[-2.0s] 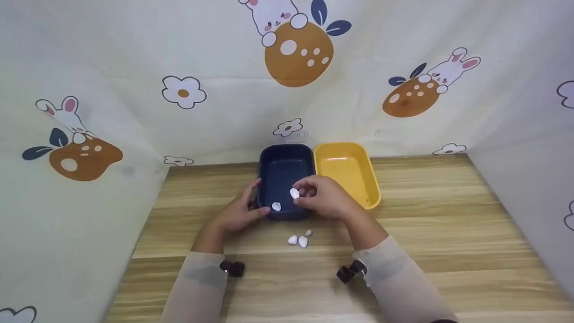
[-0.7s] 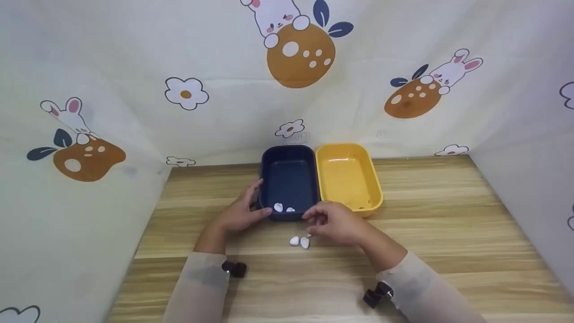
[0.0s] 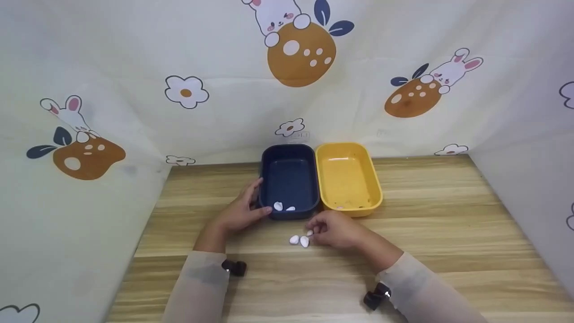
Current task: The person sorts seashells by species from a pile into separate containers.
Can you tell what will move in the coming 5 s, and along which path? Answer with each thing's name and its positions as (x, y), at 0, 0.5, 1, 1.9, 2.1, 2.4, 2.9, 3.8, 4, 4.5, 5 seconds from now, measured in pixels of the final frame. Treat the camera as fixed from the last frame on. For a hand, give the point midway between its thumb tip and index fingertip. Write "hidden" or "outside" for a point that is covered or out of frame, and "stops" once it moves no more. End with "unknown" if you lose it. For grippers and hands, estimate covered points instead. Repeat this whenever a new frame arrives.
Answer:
small white seashell: (309, 233) (310, 233) (310, 235) (312, 232) (316, 222) (323, 213) (345, 191) hidden hidden hidden hidden
right hand: (306, 238) (306, 239) (307, 241) (310, 237) (314, 226) (320, 219) (342, 197) (348, 190) (341, 195) (313, 210) (300, 218)

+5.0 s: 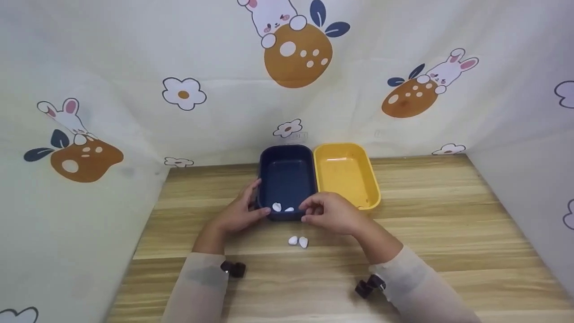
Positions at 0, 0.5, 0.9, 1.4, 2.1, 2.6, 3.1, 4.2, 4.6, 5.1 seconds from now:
white teardrop-shaped seashell: (303, 242) (303, 242) (302, 242) (303, 242) (302, 243) (302, 239) (298, 220) (298, 198) stops
right hand: (298, 219) (296, 237) (299, 245) (300, 247) (300, 248) (300, 244) (298, 225) (295, 192) (285, 214) (287, 233)

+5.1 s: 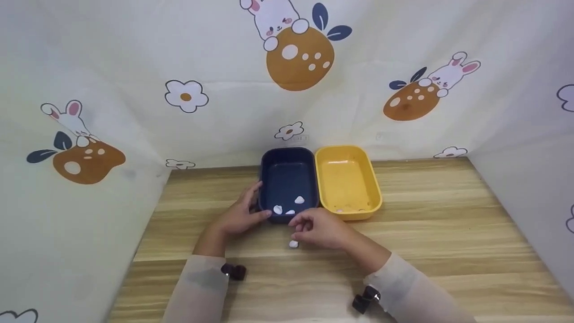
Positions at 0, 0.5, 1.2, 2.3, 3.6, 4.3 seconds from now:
white rounded seashell: (293, 244) (292, 244) (294, 243) (293, 238) (304, 191) (306, 204)
right hand: (288, 236) (288, 243) (291, 249) (289, 244) (300, 197) (300, 196)

